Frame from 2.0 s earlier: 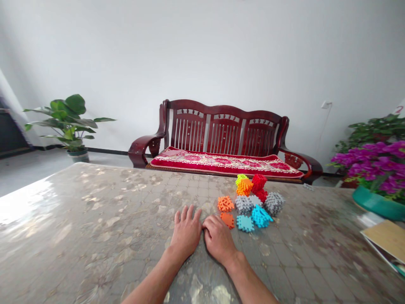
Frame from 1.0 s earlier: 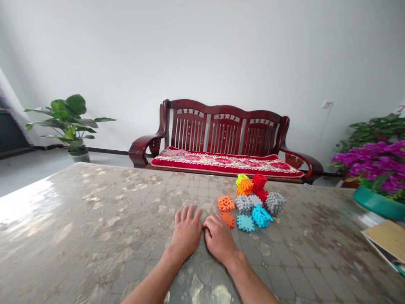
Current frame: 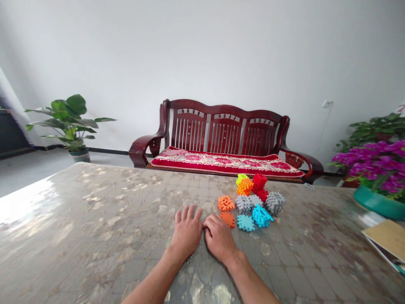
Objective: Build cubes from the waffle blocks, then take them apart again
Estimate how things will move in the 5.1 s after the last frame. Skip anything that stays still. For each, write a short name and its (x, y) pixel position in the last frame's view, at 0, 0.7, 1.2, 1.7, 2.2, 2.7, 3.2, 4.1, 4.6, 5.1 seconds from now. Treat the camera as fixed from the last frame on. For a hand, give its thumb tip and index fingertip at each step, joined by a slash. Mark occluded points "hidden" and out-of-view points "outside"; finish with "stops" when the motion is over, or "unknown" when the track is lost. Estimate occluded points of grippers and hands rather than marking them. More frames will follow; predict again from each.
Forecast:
solid orange square waffle block: (228, 220) (228, 220) (220, 220) (210, 221) (206, 223) (200, 219) (185, 208) (172, 207) stops
stack of orange lattice waffle blocks: (227, 203) (227, 203) (227, 203) (227, 203) (227, 203) (227, 203) (227, 203) (227, 203) (219, 203) (211, 203)
left hand: (197, 221)/(201, 211) (197, 221)/(201, 210) (200, 222)/(206, 215) (209, 230)/(212, 219) (210, 228)/(210, 217) (196, 223)/(200, 213) (185, 209)/(187, 202) (185, 211)/(190, 204) (183, 211)/(187, 204) (181, 209)/(185, 203)
right hand: (209, 228)/(203, 231) (213, 223)/(206, 223) (219, 222)/(216, 216) (218, 220)/(211, 215) (216, 225)/(205, 219) (221, 220)/(211, 215) (223, 219)/(213, 213) (219, 217)/(221, 199) (218, 208)/(219, 196) (212, 207)/(213, 197)

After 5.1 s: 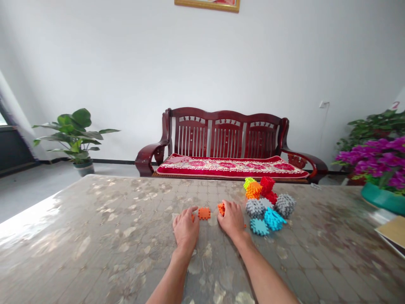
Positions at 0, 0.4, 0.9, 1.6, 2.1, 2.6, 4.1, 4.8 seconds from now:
stack of orange lattice waffle blocks: (222, 209) (216, 210) (207, 211) (210, 209) (207, 206) stops
teal square waffle block: (259, 226) (259, 226) (259, 226) (259, 226) (259, 226) (259, 226) (239, 228) (205, 215)
left hand: (194, 216)/(197, 209) (203, 211)/(204, 205) (199, 212)/(198, 203) (187, 210)/(184, 201) (188, 210)/(187, 202) (192, 212)/(190, 203) (192, 212)/(193, 207) (207, 218)/(210, 205)
right hand: (223, 213)/(224, 202) (216, 213)/(214, 202) (213, 215)/(208, 198) (216, 207)/(211, 200) (220, 205)/(220, 195) (226, 208)/(222, 197) (242, 230)/(235, 224) (212, 209)/(210, 206)

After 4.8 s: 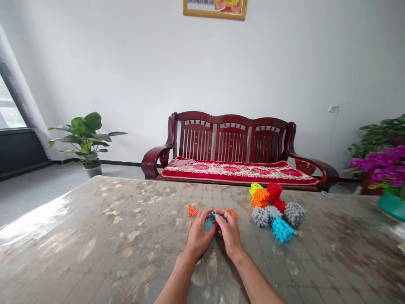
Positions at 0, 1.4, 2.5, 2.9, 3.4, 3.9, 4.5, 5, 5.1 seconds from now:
teal square waffle block: (210, 221) (220, 222) (216, 222) (216, 222) (222, 218) (222, 217) (217, 222) stops
left hand: (212, 225)/(215, 211) (202, 222)/(207, 215) (209, 219)/(212, 213) (209, 220)/(213, 217) (204, 223)/(209, 217) (203, 223)/(208, 217) (207, 223)/(214, 218) (210, 218)/(214, 223) (211, 218)/(213, 225)
right hand: (217, 216)/(215, 213) (230, 216)/(225, 207) (219, 226)/(212, 212) (217, 222)/(212, 214) (226, 216)/(222, 209) (224, 218)/(220, 210) (218, 223)/(214, 215) stops

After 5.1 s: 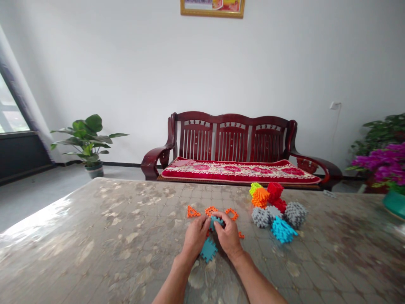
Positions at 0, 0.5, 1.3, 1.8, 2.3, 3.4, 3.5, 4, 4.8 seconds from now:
stack of bright blue waffle blocks: (283, 231) (283, 231) (283, 231) (283, 231) (283, 231) (281, 228) (281, 225) (279, 226) (234, 228)
left hand: (210, 219)/(212, 226) (210, 218)/(210, 226) (210, 218)/(209, 222) (210, 219)/(210, 214) (205, 218)/(206, 214) (199, 218)/(203, 214) (200, 218)/(203, 214) (199, 218)/(203, 214) (197, 216)/(200, 211)
right hand: (217, 223)/(213, 215) (216, 222)/(212, 214) (215, 223)/(209, 212) (216, 220)/(212, 211) (228, 220)/(225, 206) (275, 230)/(294, 217) (274, 229)/(292, 217) (277, 230)/(283, 220) (236, 234)/(234, 214)

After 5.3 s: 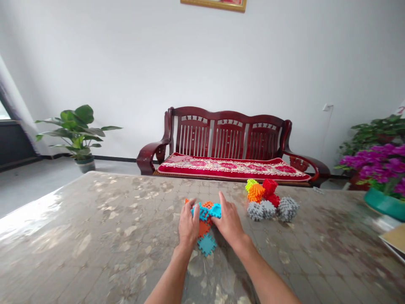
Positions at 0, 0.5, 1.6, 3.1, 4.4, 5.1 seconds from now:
teal square waffle block: (206, 244) (206, 244) (205, 243) (215, 220) (213, 223) (213, 223)
stack of bright blue waffle blocks: (214, 211) (228, 206) (236, 213) (228, 209) (229, 212) (229, 212)
left hand: (196, 206)/(196, 201) (198, 216)/(199, 209) (192, 215)/(195, 208) (201, 217)/(205, 210) (204, 216)/(207, 213) (203, 216)/(207, 213)
right hand: (216, 215)/(219, 192) (225, 209)/(231, 197) (201, 253)/(205, 233) (222, 220)/(219, 212) (256, 211)/(264, 200) (264, 214)/(272, 205)

